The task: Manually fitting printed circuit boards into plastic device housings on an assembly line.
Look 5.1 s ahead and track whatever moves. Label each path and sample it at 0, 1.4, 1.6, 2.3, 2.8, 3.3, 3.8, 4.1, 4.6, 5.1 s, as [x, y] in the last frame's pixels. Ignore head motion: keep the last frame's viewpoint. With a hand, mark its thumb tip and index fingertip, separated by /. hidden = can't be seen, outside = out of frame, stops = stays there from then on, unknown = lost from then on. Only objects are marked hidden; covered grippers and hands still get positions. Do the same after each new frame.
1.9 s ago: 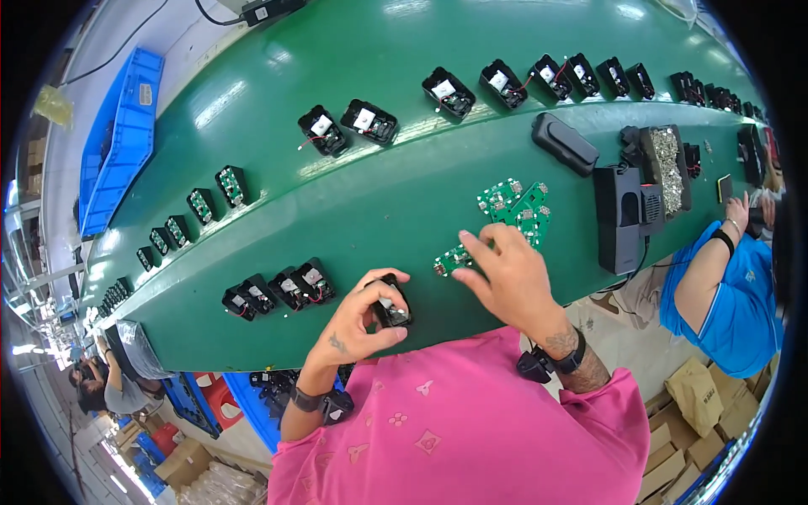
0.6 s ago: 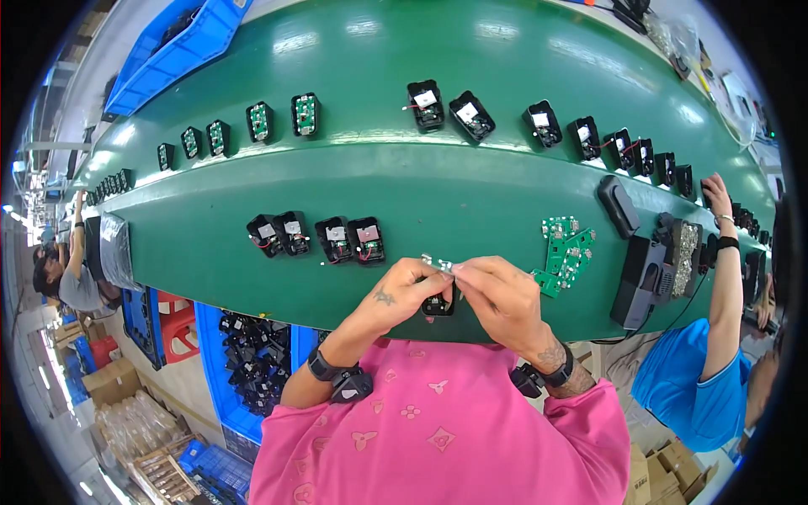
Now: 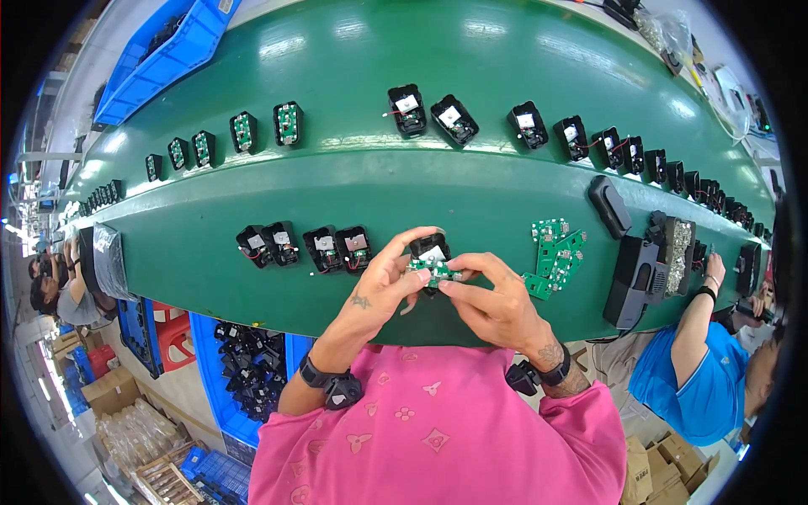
black plastic housing: [429, 255] [437, 247] [437, 251] [460, 216] [437, 241] [412, 218] [408, 214] [420, 220] [428, 222] [422, 229]
green circuit board: [433, 271] [441, 265] [441, 270] [458, 234] [441, 263] [419, 233] [414, 237] [429, 235] [428, 247] [426, 230]
left hand: [431, 274]/[432, 233] [431, 272]/[445, 226] [429, 276]/[450, 234] [451, 247]/[462, 191] [435, 267]/[453, 220] [416, 242]/[412, 193] [423, 255]/[393, 182] [430, 258]/[412, 190] [428, 240]/[422, 193] [425, 245]/[419, 194]
right hand: [462, 294]/[444, 285] [454, 282]/[459, 279] [456, 285]/[461, 283] [477, 254]/[481, 252] [461, 271]/[465, 266] [440, 246]/[444, 242] [432, 237]/[436, 234] [442, 227]/[447, 241] [446, 253]/[456, 261] [447, 240]/[466, 251]

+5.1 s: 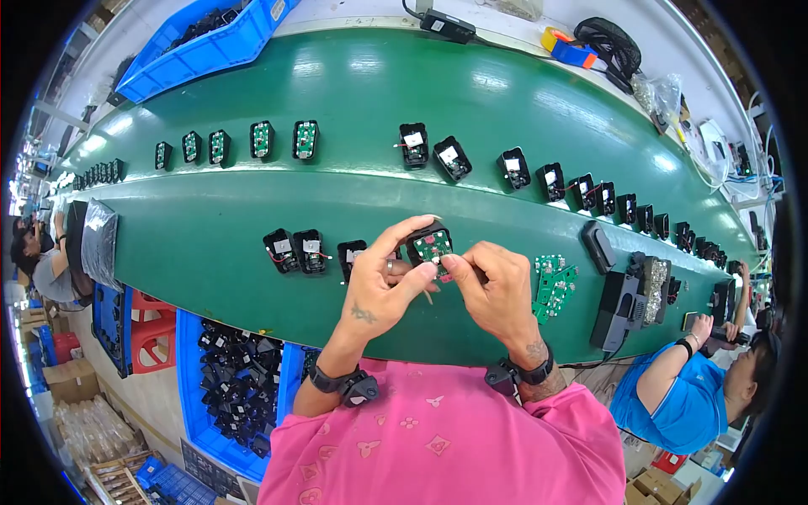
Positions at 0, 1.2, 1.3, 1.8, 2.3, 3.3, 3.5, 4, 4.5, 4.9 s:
black plastic housing: [428, 246] [451, 263] [455, 260] [352, 138] stops
green circuit board: [432, 247] [451, 259] [456, 264] [354, 136] stops
black plastic housing: [414, 145] [414, 145] [414, 145] [414, 145] [413, 143] [479, 314] [474, 313] [474, 302] [456, 285] [465, 276]
green circuit board: [512, 321] [512, 321] [512, 321] [512, 321] [512, 321] [512, 321] [522, 322] [515, 312] [447, 304] [454, 296]
left hand: [430, 261]/[428, 216] [441, 263]/[445, 232] [441, 268]/[449, 238] [345, 136]/[351, 119] [412, 165]/[411, 116] [469, 340]/[489, 307] [472, 326]/[480, 324] [474, 306]/[475, 309] [450, 297]/[456, 289] [454, 298]/[466, 258]
right hand: [449, 259]/[464, 272] [459, 262]/[456, 230] [460, 264]/[459, 236] [521, 249]/[520, 232] [516, 299]/[523, 291] [498, 332]/[504, 319] [537, 330]/[547, 311] [542, 307]/[541, 302] [485, 290]/[484, 285] [477, 284]/[477, 282]

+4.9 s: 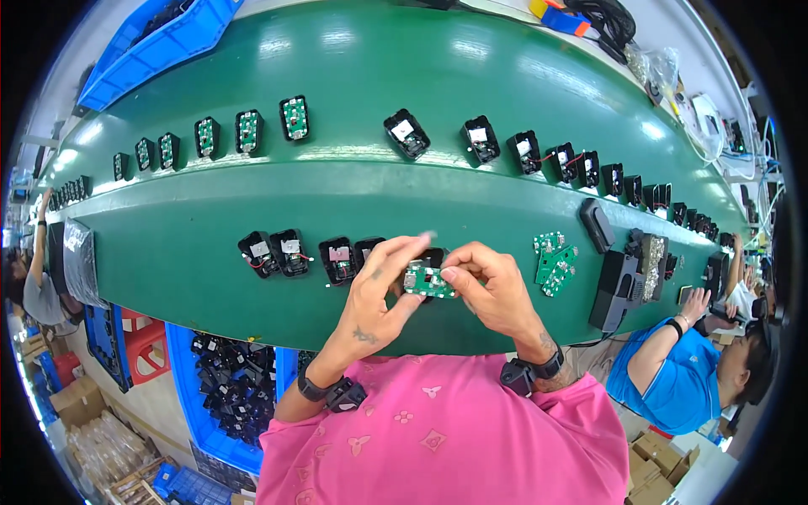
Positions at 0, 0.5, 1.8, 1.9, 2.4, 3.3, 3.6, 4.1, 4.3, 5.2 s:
black plastic housing: [427, 268] [425, 275] [430, 234] [430, 231] [425, 226] [402, 223] [399, 231] [402, 224] [405, 223] [327, 121]
green circuit board: [429, 280] [422, 271] [440, 245] [441, 244] [433, 236] [413, 229] [409, 227] [403, 216] [407, 213] [326, 120]
left hand: [419, 292]/[427, 246] [427, 283]/[429, 237] [423, 258]/[434, 222] [422, 254]/[432, 218] [427, 256]/[420, 200] [401, 237]/[393, 198] [401, 228]/[397, 201] [391, 225]/[385, 205] [392, 223]/[386, 204] [402, 157]/[372, 101]
right hand: [444, 275]/[444, 272] [437, 274]/[433, 262] [443, 257]/[448, 258] [442, 255]/[448, 256] [451, 235]/[450, 236] [418, 226]/[436, 234] [418, 220]/[431, 207] [409, 218]/[401, 194] [410, 217]/[403, 190] [559, 258]/[567, 253]

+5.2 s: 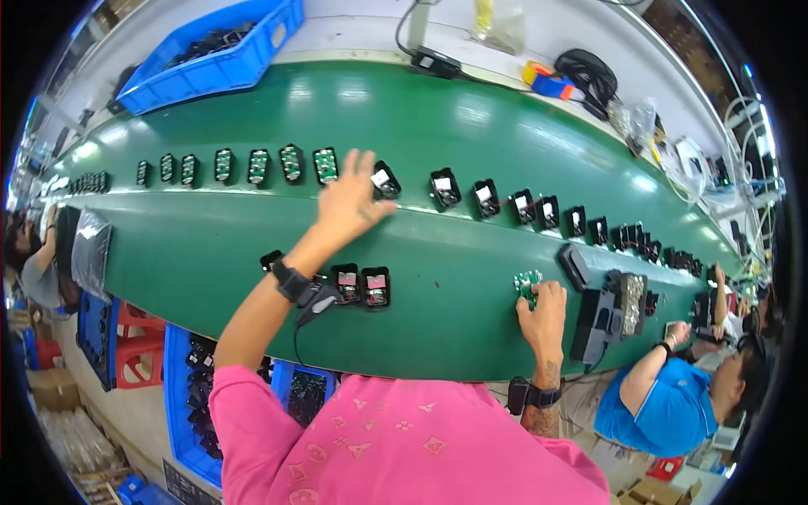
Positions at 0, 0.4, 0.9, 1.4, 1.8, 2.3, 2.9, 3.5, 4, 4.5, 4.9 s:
black plastic housing: [384, 181] [402, 201] [416, 258] [427, 262] [428, 266] [429, 248] [436, 256] [433, 254] [441, 261] [459, 267] [451, 257]
green circuit board: [533, 295] [535, 284] [433, 284] [424, 276] [421, 271] [421, 258] [421, 270] [426, 266] [448, 261] [460, 267] [450, 261]
left hand: [384, 204]/[362, 152] [411, 219]/[405, 184] [417, 275]/[432, 259] [436, 288]/[427, 239] [429, 280]/[425, 242] [431, 264]/[425, 225] [434, 275]/[439, 238] [436, 271]/[445, 242] [448, 279]/[450, 237] [459, 269]/[465, 239] [436, 267]/[448, 233]
right hand: [527, 298]/[535, 293] [540, 283]/[534, 279] [459, 278]/[452, 266] [445, 273]/[450, 261] [445, 271]/[446, 261] [451, 266]/[452, 264] [456, 280]/[457, 281] [452, 272]/[453, 276] [464, 256]/[463, 265] [470, 263]/[474, 282] [463, 265]/[469, 278]

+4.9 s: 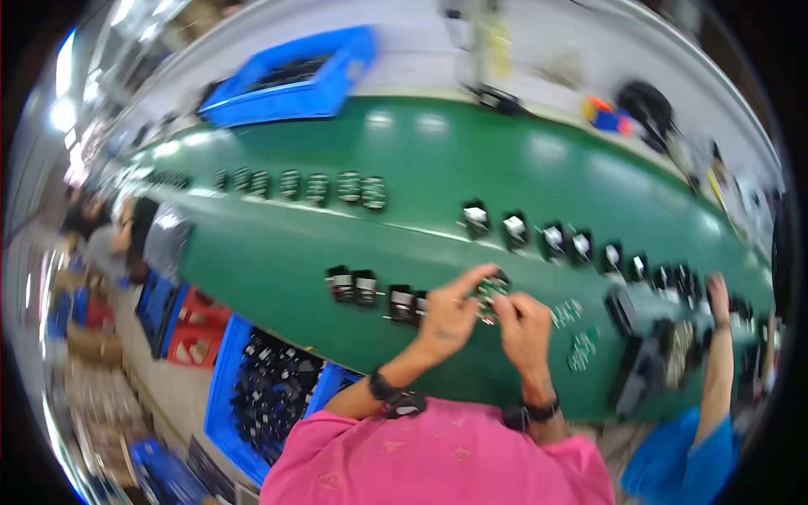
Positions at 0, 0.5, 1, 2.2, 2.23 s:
black plastic housing: [491, 290] [484, 299] [474, 297] [386, 199] [386, 199]
green circuit board: [491, 294] [484, 299] [475, 293] [385, 198] [385, 198]
black plastic housing: [475, 220] [475, 220] [475, 220] [490, 270] [494, 283]
green circuit board: [567, 313] [567, 313] [567, 313] [514, 335] [508, 338]
left hand: [473, 297]/[488, 267] [483, 298]/[485, 280] [471, 295]/[471, 279] [482, 287]/[488, 238] [484, 303]/[496, 256]
right hand: [498, 298]/[503, 312] [497, 304]/[501, 289] [480, 299]/[483, 274] [512, 347]/[524, 296] [508, 354]/[517, 300]

